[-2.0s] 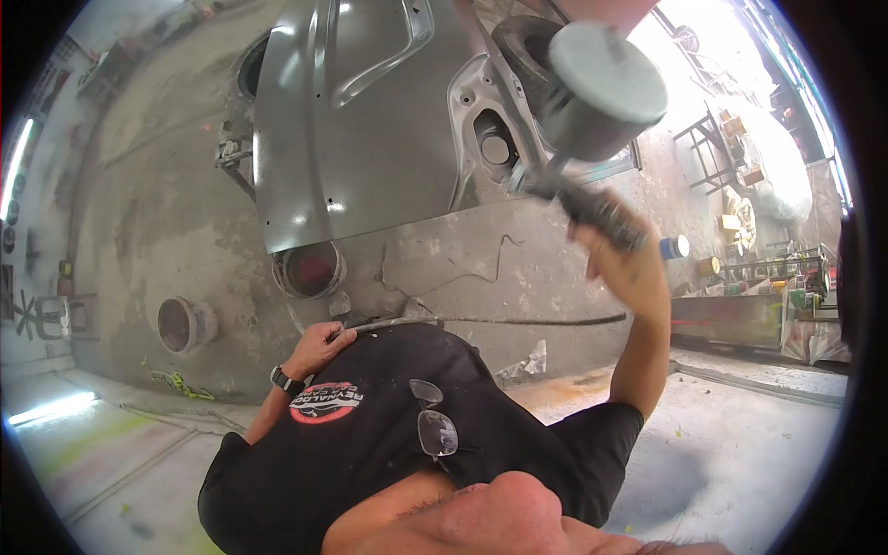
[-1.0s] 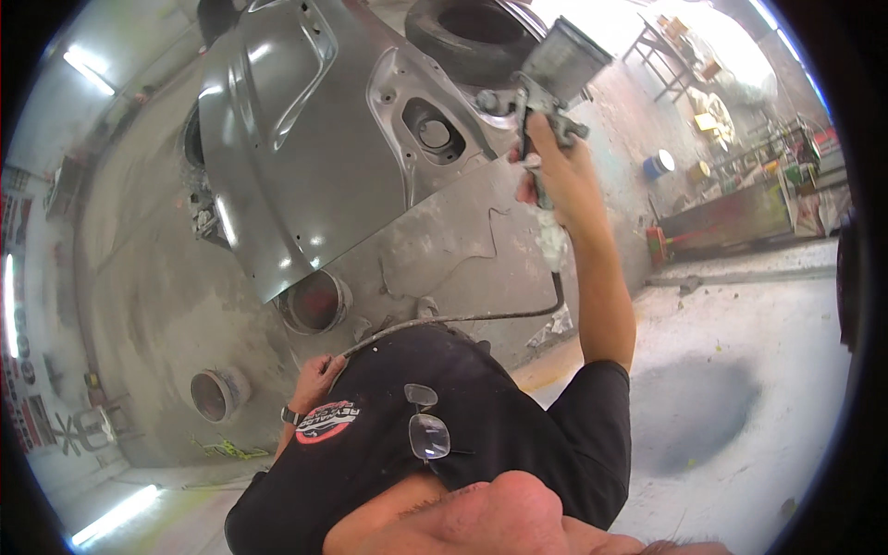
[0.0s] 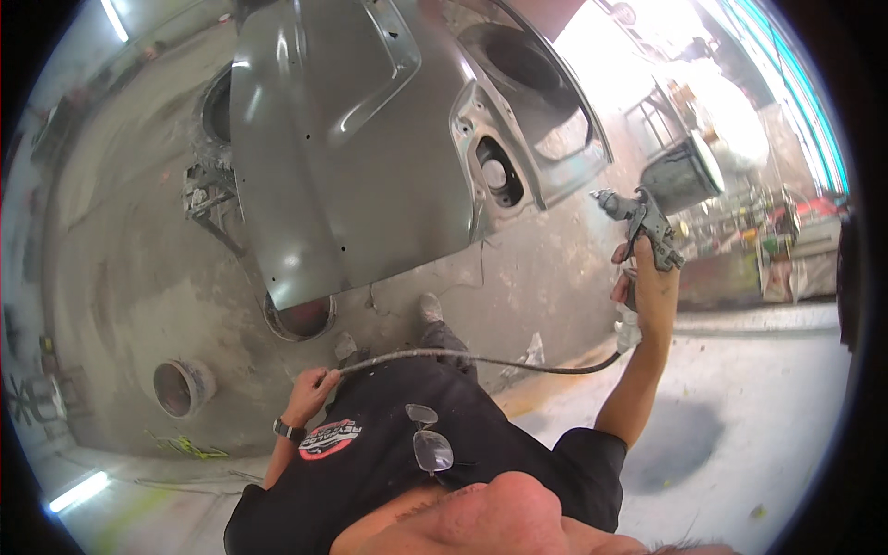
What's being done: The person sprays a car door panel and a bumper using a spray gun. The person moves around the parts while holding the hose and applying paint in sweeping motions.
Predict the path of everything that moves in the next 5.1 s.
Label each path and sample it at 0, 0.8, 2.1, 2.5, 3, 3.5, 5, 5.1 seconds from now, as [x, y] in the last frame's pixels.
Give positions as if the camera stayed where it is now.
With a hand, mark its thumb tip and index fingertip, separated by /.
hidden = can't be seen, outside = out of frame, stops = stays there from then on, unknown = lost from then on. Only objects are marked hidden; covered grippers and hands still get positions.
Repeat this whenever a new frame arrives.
metal spray gun with paint cup: [649, 211] [609, 27] [576, 27] outside outside [598, 76] [687, 219] [677, 216]
black air hose: [472, 357] [578, 267] [604, 217] [577, 183] [564, 191] [594, 261] [608, 328] [603, 322]
left hand: [337, 373]/[324, 385] [449, 395]/[446, 413] [515, 348]/[507, 368] [537, 347]/[521, 362] [537, 361]/[529, 371] [471, 337]/[480, 363] [500, 325]/[499, 351] [505, 321]/[501, 347]
right hand: [648, 231]/[632, 237] [623, 44]/[614, 63] [591, 42]/[590, 53] outside outside [614, 86]/[605, 99] [686, 225]/[674, 229] [680, 228]/[668, 231]

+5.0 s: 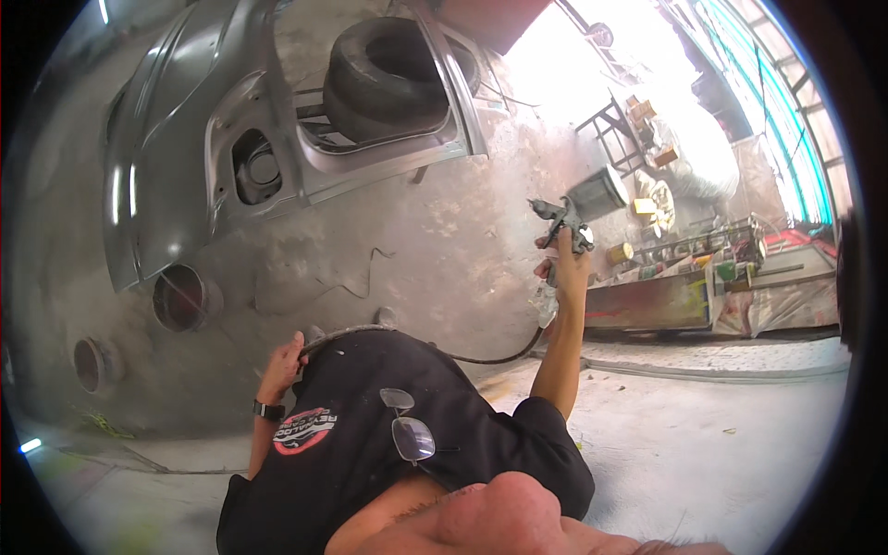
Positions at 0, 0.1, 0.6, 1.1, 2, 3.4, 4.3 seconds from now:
metal spray gun with paint cup: [572, 218] [555, 214] [546, 203] [503, 162] [449, 256] [461, 254] [536, 204]
black air hose: [451, 357] [448, 348] [451, 337] [485, 309] [463, 345] [490, 320] [419, 260]
left hand: [297, 334]/[302, 364] [302, 330]/[305, 360] [324, 333]/[325, 361] [341, 353]/[332, 364] [446, 309]/[406, 317] [452, 254]/[446, 255] [535, 201]/[528, 223]
right hand: [568, 226]/[553, 233] [558, 231]/[543, 235] [551, 214]/[536, 225] [508, 178]/[496, 189] [447, 287]/[442, 298] [462, 292]/[456, 272] [532, 222]/[522, 222]

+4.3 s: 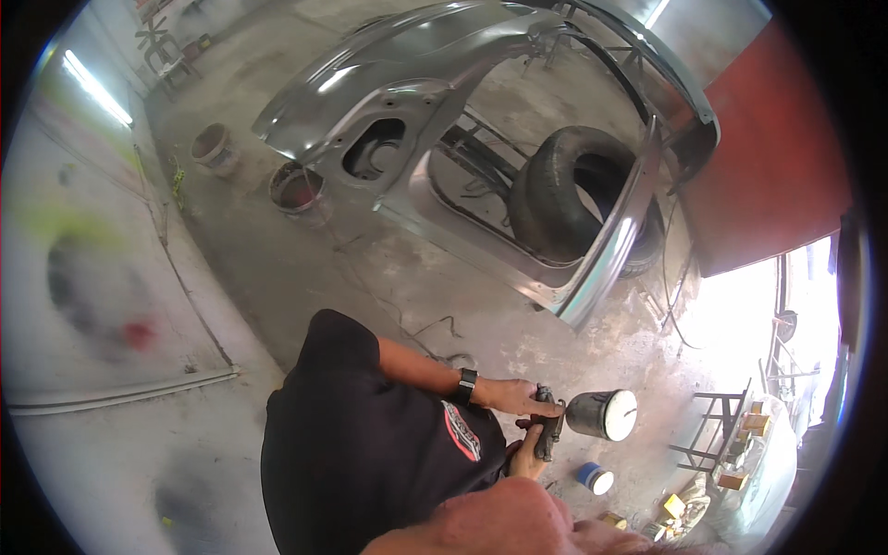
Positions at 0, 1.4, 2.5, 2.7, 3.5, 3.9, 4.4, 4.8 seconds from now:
metal spray gun with paint cup: [561, 416] [659, 466] [724, 441] [718, 417] [727, 352] [733, 286] [696, 247] [732, 206]
black air hose: [423, 347] [494, 368] [644, 498] [628, 462] [620, 435] [611, 403] [625, 387] [633, 379]
left hand: [558, 413]/[537, 423] [541, 422]/[523, 414] [503, 456]/[473, 457] [506, 478]/[478, 486] [493, 426]/[469, 433] [496, 426]/[471, 435] [512, 426]/[489, 436] [516, 420]/[493, 428]
right hand: [538, 425]/[535, 417] [649, 479]/[644, 474] [718, 453]/[712, 445] [711, 434]/[705, 423] [726, 368]/[710, 364] [730, 301]/[717, 304] [701, 262]/[688, 272] [735, 215]/[721, 222]

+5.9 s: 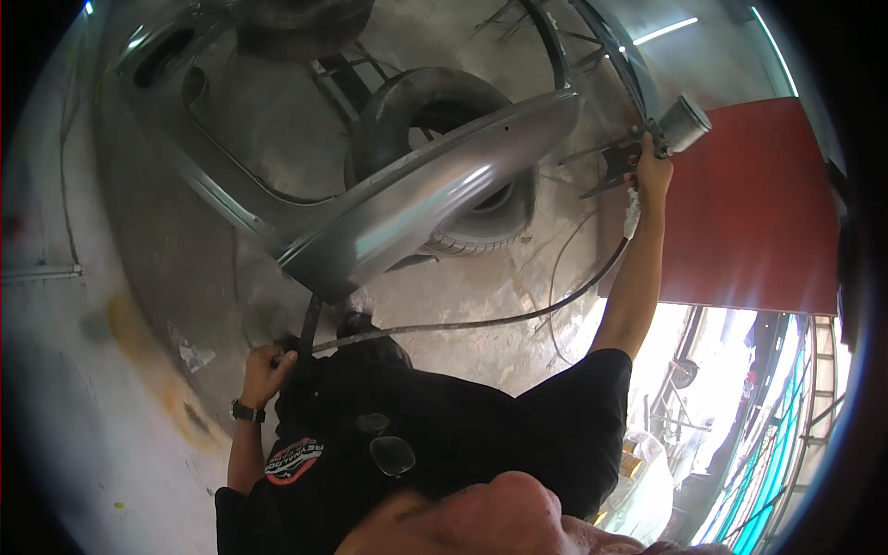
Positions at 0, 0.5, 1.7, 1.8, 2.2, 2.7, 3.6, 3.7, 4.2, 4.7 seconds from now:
metal spray gun with paint cup: [658, 136] [544, 286] [440, 359] [452, 344] [614, 270] [432, 345] [427, 367] [427, 377] [573, 301] [567, 256]
black air hose: [493, 322] [453, 394] [430, 401] [429, 398] [436, 367] [385, 387] [362, 388] [369, 386] [460, 382] [496, 360]
left hand: [296, 355]/[278, 365] [303, 370]/[289, 380] [304, 385]/[283, 393] [303, 386]/[282, 394] [301, 385]/[281, 396] [303, 386]/[279, 394] [308, 387]/[283, 391] [317, 388]/[292, 389] [383, 373]/[357, 366] [429, 355]/[406, 352]
right hand: [642, 133]/[632, 151] [542, 317]/[525, 303] [447, 386]/[439, 368] [455, 372]/[447, 355] [602, 270]/[584, 272] [432, 372]/[428, 355] [434, 386]/[427, 381] [429, 404]/[421, 396] [564, 311]/[549, 310] [571, 271]/[546, 273]

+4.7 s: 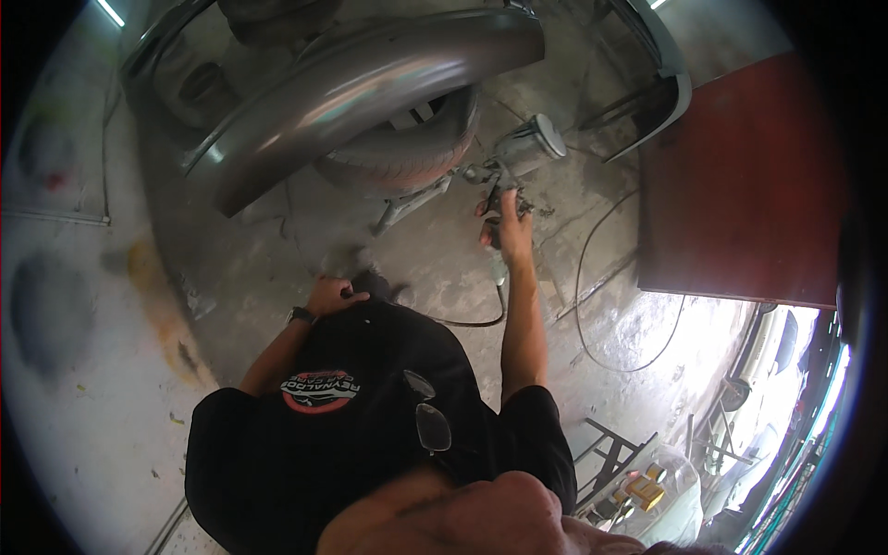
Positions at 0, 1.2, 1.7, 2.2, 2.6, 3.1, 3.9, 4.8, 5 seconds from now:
metal spray gun with paint cup: [506, 169] [642, 114] [543, 138] [648, 93] [538, 87] [642, 61] [571, 3] outside outside
black air hose: [455, 323] [527, 226] [527, 223] [557, 216] [549, 211] [554, 196] [559, 184] [538, 181] [547, 181]
left hand: [366, 301]/[348, 297] [406, 215]/[392, 234] [421, 212]/[407, 229] [422, 209]/[411, 225] [421, 205]/[412, 221] [421, 196]/[412, 214] [419, 189]/[412, 208] stops
right hand: [509, 186]/[486, 195] [638, 113]/[622, 121] [557, 152]/[539, 153] [645, 92]/[635, 100] [557, 92]/[533, 104] [637, 55]/[628, 66] [580, 6]/[570, 25] outside outside

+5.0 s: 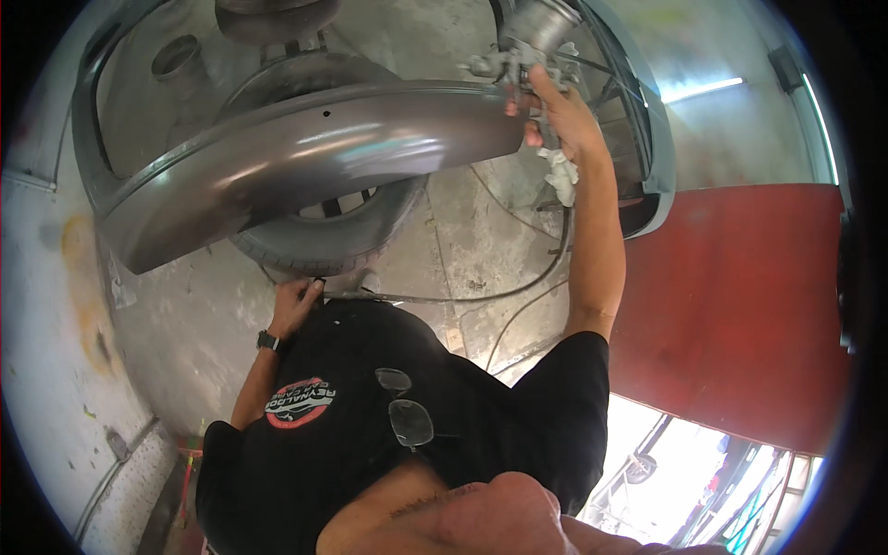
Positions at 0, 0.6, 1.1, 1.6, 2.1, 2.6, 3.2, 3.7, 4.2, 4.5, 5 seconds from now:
metal spray gun with paint cup: [524, 58] [611, 179] [557, 155] [181, 49] hidden [47, 132] hidden hidden outside outside outside
black air hose: [465, 300] [466, 323] [473, 326] [338, 285] [258, 255] [245, 232] [181, 182] [156, 195] [172, 197] [184, 184] [194, 214]
left hand: [320, 283]/[314, 294] [309, 278]/[300, 294] [300, 298]/[288, 315] [211, 324]/[214, 339] [174, 336]/[182, 350] [144, 320]/[149, 339] [104, 315]/[114, 334] [87, 309]/[94, 328] [77, 282]/[80, 299] [73, 279]/[75, 298] [77, 285]/[79, 303]
right hand: [535, 65]/[515, 87] [612, 179]/[590, 182] [553, 162]/[536, 167] [167, 77]/[204, 79] unknown

